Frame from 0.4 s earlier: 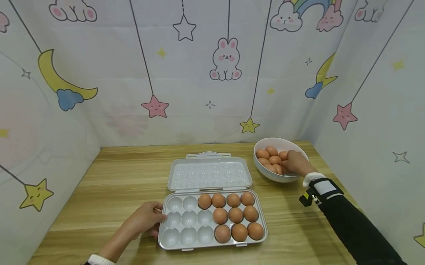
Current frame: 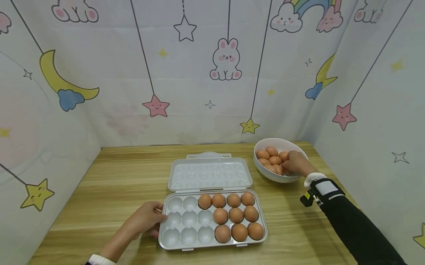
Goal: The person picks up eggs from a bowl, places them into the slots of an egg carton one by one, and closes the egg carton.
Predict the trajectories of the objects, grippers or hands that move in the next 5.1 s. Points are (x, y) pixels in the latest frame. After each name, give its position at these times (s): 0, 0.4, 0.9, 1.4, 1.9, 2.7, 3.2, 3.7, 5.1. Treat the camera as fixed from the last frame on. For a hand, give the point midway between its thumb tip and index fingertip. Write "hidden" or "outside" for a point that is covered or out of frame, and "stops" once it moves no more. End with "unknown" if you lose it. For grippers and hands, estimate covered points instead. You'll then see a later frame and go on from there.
brown egg: (286, 167) (288, 165) (287, 160) (271, 150) (250, 161) (227, 179) (216, 195) (209, 206) (205, 216)
right hand: (280, 165) (283, 166) (281, 154) (261, 150) (241, 161) (219, 181) (209, 197) (201, 208) (198, 219)

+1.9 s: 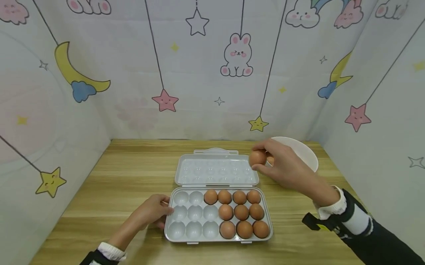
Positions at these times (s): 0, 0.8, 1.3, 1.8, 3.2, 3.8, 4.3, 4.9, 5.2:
brown egg: (258, 158) (233, 175) (222, 191) (214, 202) (209, 212) stops
right hand: (249, 159) (226, 177) (215, 193) (207, 203) (203, 214) (202, 215) (206, 205) (223, 177) (240, 159)

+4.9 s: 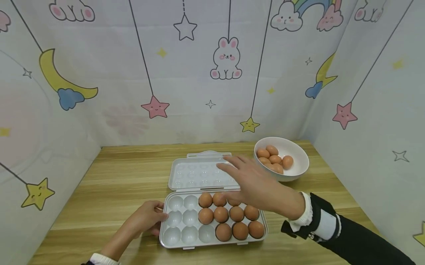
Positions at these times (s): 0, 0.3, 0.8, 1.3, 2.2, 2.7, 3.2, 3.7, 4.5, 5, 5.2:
brown egg: (287, 162) (287, 162) (287, 162) (287, 162) (287, 162) (286, 162) (286, 162) (287, 161) (288, 157) (282, 148) (278, 146)
right hand: (216, 180) (232, 161) (263, 139) (275, 136) (281, 148) (280, 154) (281, 159) (277, 160) (284, 155) (276, 148) (270, 148)

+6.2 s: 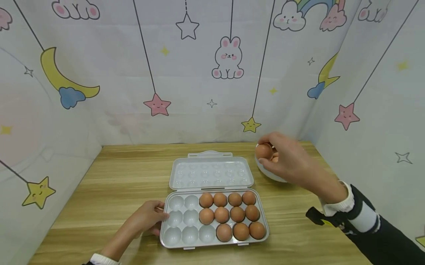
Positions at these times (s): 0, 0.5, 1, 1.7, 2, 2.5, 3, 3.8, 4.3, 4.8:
brown egg: (264, 152) (248, 167) (235, 182) (221, 202) (215, 213) (210, 222) (208, 228) (206, 234) stops
right hand: (255, 152) (240, 169) (228, 186) (214, 207) (210, 216) (206, 223) (204, 229) (203, 235) (202, 237) (205, 222)

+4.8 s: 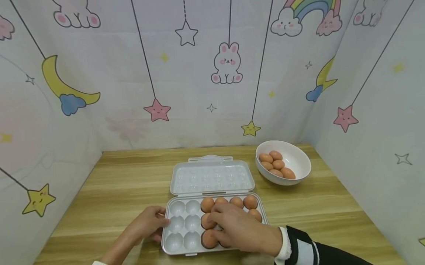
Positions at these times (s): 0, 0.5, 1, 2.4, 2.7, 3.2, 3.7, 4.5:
right hand: (207, 227) (226, 190) (249, 160) (268, 148) (268, 150) (264, 152) unknown

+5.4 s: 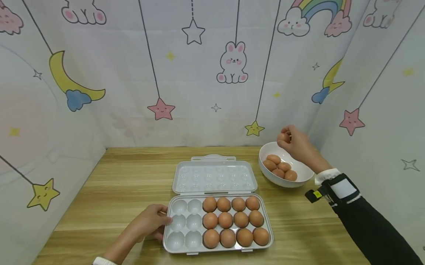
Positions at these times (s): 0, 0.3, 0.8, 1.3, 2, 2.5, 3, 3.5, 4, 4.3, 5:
brown egg: (283, 139) (280, 135) (262, 142) (242, 156) (216, 176) (204, 189) (196, 199) (193, 204) stops
right hand: (275, 136) (272, 132) (254, 142) (234, 157) (209, 176) (197, 189) (190, 198) (188, 203) (189, 206) (187, 203) (208, 177)

